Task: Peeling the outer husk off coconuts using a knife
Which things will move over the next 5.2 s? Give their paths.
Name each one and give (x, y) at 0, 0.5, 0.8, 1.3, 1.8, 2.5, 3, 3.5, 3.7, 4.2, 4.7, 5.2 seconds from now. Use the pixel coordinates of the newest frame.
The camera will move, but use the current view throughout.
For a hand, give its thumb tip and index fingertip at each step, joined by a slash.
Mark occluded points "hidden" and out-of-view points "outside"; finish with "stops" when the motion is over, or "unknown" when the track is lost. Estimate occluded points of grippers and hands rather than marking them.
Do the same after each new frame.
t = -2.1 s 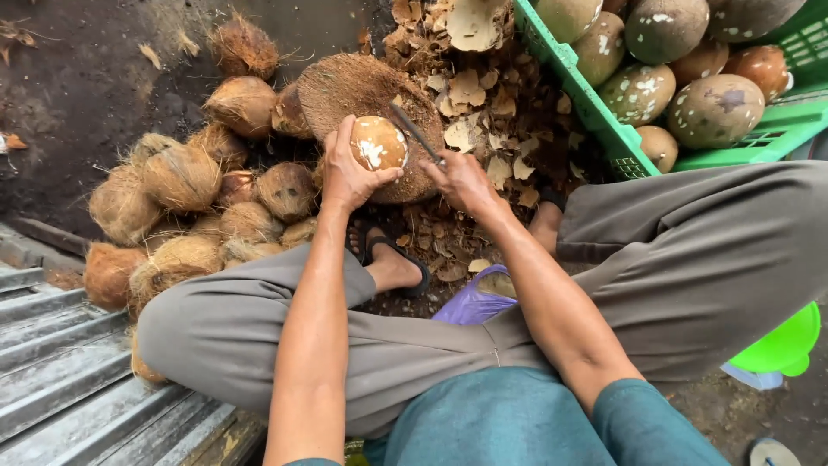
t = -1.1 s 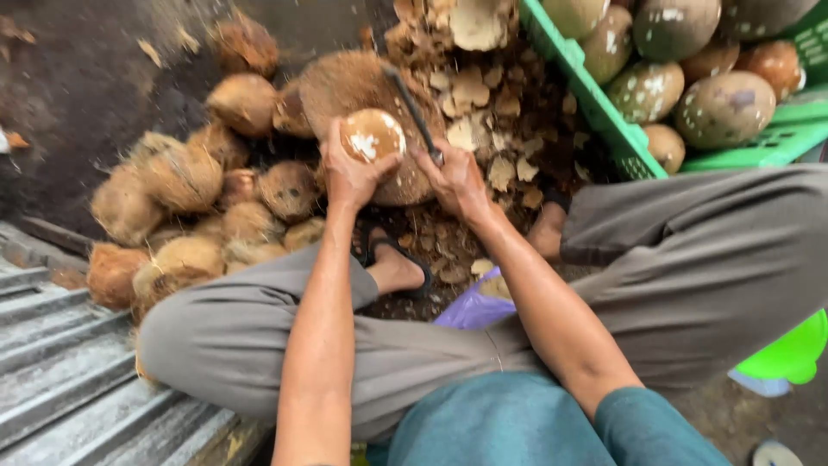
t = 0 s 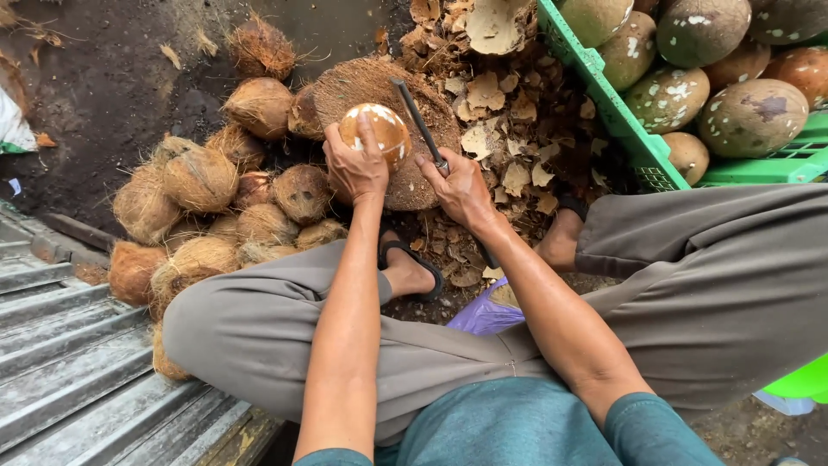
smooth orange-brown coconut with white spots: (375, 137) (378, 139) (381, 137) (428, 143) (548, 113) (428, 148) (421, 124) (440, 116) (433, 114) (432, 118) (436, 99) (451, 122)
long-handled cleaver knife: (441, 164) (440, 157) (467, 152) (511, 166) (511, 166) (491, 156) (491, 146) (529, 108) (514, 122) (482, 143) (482, 149) (507, 141)
left hand: (363, 112)/(346, 123) (382, 117)/(350, 121) (408, 137)/(355, 116) (435, 140)/(409, 89) (418, 71)/(419, 55) (446, 175)/(406, 112) (434, 151)/(389, 98) (428, 86)/(421, 93) (418, 86)/(417, 94) (416, 85)/(418, 92) (408, 80)/(414, 81) (443, 124)/(405, 105)
right hand: (416, 158)/(431, 178) (420, 150)/(435, 169) (453, 152)/(472, 123) (460, 131)/(442, 93) (536, 119)/(556, 65) (478, 166)/(492, 153) (482, 163)/(493, 140) (509, 106)/(507, 118) (495, 117)/(493, 135) (462, 137)/(469, 154) (463, 158)/(472, 168) (466, 115)/(466, 102)

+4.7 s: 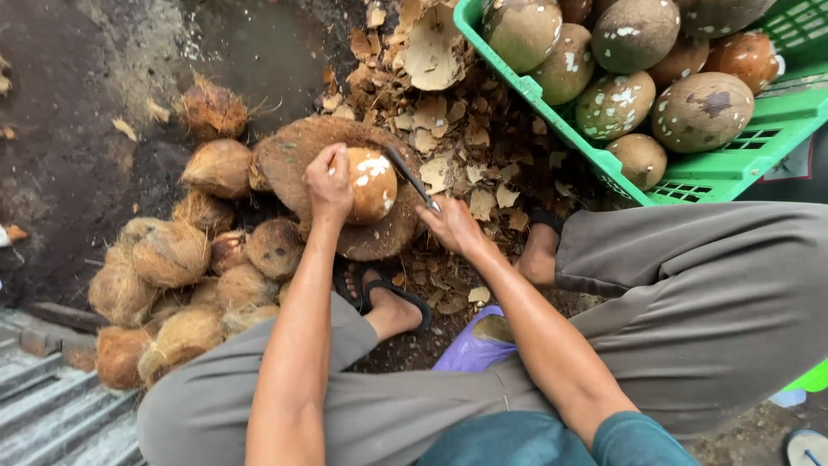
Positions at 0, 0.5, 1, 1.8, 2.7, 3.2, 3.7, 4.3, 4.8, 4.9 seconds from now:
smooth orange-brown coconut with white spots: (365, 185) (379, 207) (502, 169) (625, 183) stops
long-handled cleaver knife: (432, 206) (454, 197) (454, 197) (454, 197) (477, 179) (463, 185) (454, 186) (398, 236) (425, 225) (429, 220)
hairy brown coconut: (175, 353) (175, 353) (175, 353) (175, 353) (175, 353) (179, 381) (185, 348) (193, 386) (174, 395) (164, 392)
left hand: (342, 157)/(351, 154) (384, 196)/(346, 179) (432, 201)/(416, 160) (347, 325)/(352, 326) (325, 344)/(304, 364) (236, 342)/(173, 384) (243, 323)/(172, 339) (231, 362)/(169, 375) (195, 382)/(156, 384) (186, 376)/(148, 379)
right hand: (416, 216)/(428, 223) (404, 184)/(405, 167) (550, 138)/(519, 118) (473, 219)/(479, 203) (487, 198)/(505, 168) (475, 207)/(493, 177) (469, 206)/(478, 176) (411, 238)/(413, 229) (426, 228)/(431, 221) (427, 227)/(430, 213)

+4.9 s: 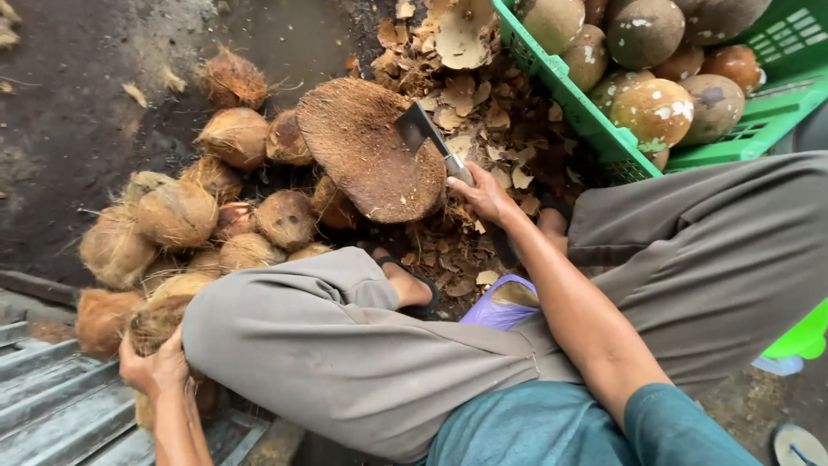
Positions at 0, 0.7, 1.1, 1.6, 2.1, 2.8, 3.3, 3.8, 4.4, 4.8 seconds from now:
long-handled cleaver knife: (457, 168) (507, 135) (442, 180) (456, 157) (462, 149) (433, 170) (437, 183) (432, 179) (482, 146) (469, 143)
hairy brown coconut: (160, 329) (343, 169) (366, 153) (355, 163) (362, 159) (368, 152) (370, 166) (358, 149) (362, 151) (366, 150)
left hand: (180, 322)/(136, 322) (367, 174)/(316, 123) (392, 174)/(332, 93) (342, 123)/(331, 125) (347, 116)/(334, 128) (359, 121)/(343, 119) (371, 137)/(343, 127) (336, 120)/(316, 138) (339, 125)/(322, 137) (341, 127)/(321, 136)
right hand: (448, 184)/(449, 174) (481, 153)/(485, 133) (429, 188)/(431, 179) (440, 165)/(443, 164) (446, 148)/(452, 168) (428, 173)/(430, 185) (421, 189)/(437, 202) (412, 181)/(425, 201) (444, 145)/(450, 183) (435, 148)/(445, 185)

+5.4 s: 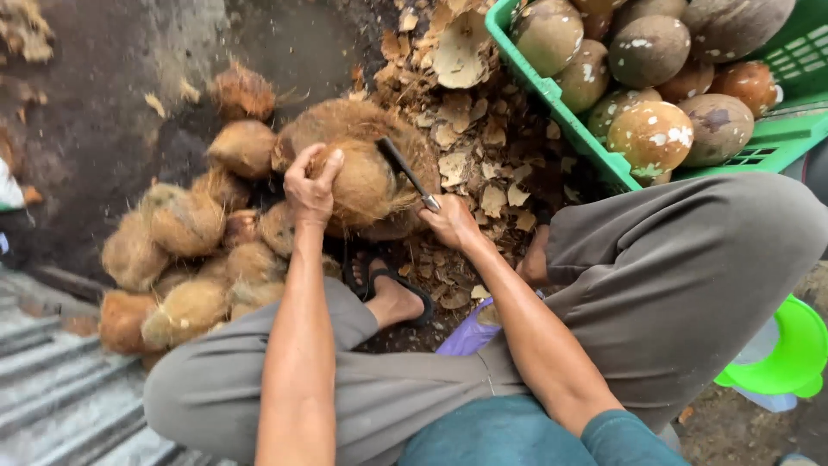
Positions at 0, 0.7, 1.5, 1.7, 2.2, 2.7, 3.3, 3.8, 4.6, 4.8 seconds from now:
long-handled cleaver knife: (431, 203) (419, 203) (418, 216) (424, 219) (463, 177) (464, 187) stops
hairy brown coconut: (353, 184) (361, 199) (354, 185) (362, 196) (357, 191) (380, 218) (374, 207) (370, 202) (384, 195) (376, 188)
bunch of loose husk fibres: hidden hidden hidden hidden hidden (424, 172) (416, 185) (417, 207) (420, 229) (413, 230)
left hand: (338, 154)/(322, 149) (360, 177)/(344, 152) (331, 152)/(316, 160) (342, 162)/(324, 165) (340, 171)/(323, 158) (390, 228)/(353, 171) (375, 181)/(332, 173) (394, 183)/(352, 166) (390, 183)/(356, 157) (395, 177)/(344, 168)
right hand: (418, 214)/(426, 222) (404, 218)/(420, 226) (409, 216)/(414, 229) (405, 211)/(419, 220) (447, 172)/(460, 168) (408, 183)/(418, 165) (416, 195)/(410, 177) (413, 189)/(422, 188) (412, 243)/(411, 240) (421, 245)/(407, 244)

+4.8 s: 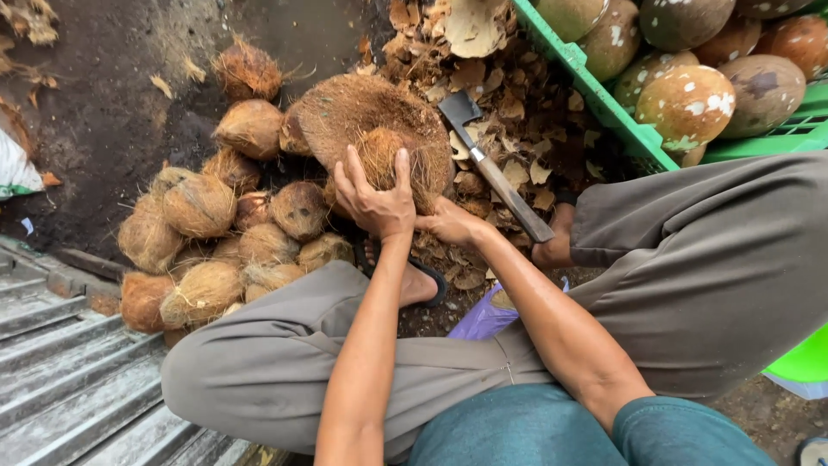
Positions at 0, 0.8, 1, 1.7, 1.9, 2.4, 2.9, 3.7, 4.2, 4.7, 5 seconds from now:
hairy brown coconut: (386, 164) (380, 156) (385, 152) (406, 159) (410, 154) (403, 145) (381, 153) (396, 150) (404, 127) (401, 128) (411, 134)
bunch of loose husk fibres: (424, 207) (465, 200) (473, 195) (612, 145) (514, 146) (414, 200) (417, 162) (474, 144) (551, 120) (425, 204) (387, 208)
left hand: (406, 152)/(352, 143) (391, 119)/(363, 108) (399, 122)/(371, 113) (419, 126)/(391, 117) (397, 111)/(397, 112) (404, 111)/(390, 111) (365, 120)/(357, 115) (405, 113)/(382, 102) (406, 116)/(384, 104) (418, 84)/(368, 88) (425, 84)/(374, 85)
right hand: (433, 222)/(418, 221) (462, 217)/(467, 222) (492, 216)/(486, 222) (633, 112)/(633, 103) (503, 140)/(501, 116) (408, 178)/(403, 175) (409, 148)/(401, 167) (461, 124)/(447, 148) (562, 108)/(558, 126) (408, 210)/(411, 188) (373, 187)/(365, 193)

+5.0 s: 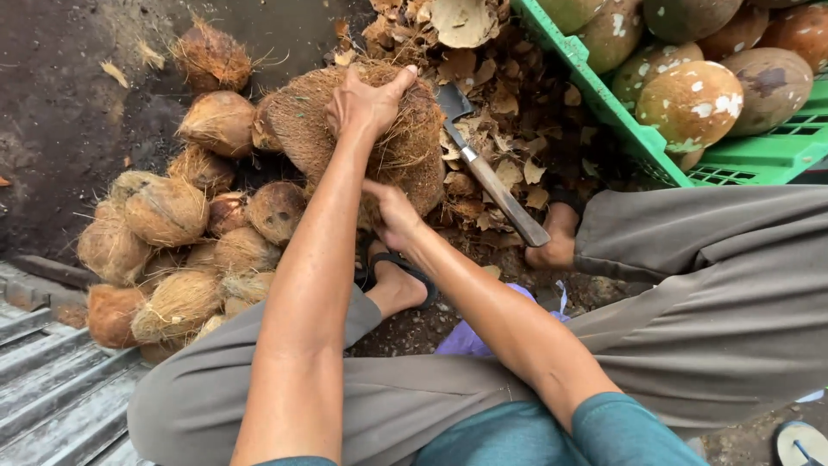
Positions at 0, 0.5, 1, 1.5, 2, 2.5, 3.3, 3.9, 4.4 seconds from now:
hairy brown coconut: (396, 122) (399, 122) (393, 114) (374, 132) (397, 111) (400, 113) (411, 135) (422, 118) (403, 144)
bunch of loose husk fibres: (373, 207) (378, 205) (417, 198) (446, 181) (408, 202) (452, 179) (760, 46) hidden hidden
left hand: (409, 65)/(353, 66) (410, 63)/(355, 63) (425, 114)/(387, 75) (377, 130)/(332, 77) (409, 94)/(360, 74) (418, 98)/(365, 70) (443, 162)/(381, 95) (441, 165)/(373, 105) (437, 174)/(371, 109)
right hand: (356, 185)/(348, 191) (395, 184)/(391, 184) (426, 178)/(420, 183) (419, 162)/(424, 142) (399, 163)/(397, 171) (445, 137)/(438, 145) (722, 6)/(719, 0) (164, 191)/(96, 166) (494, 153)/(513, 138)

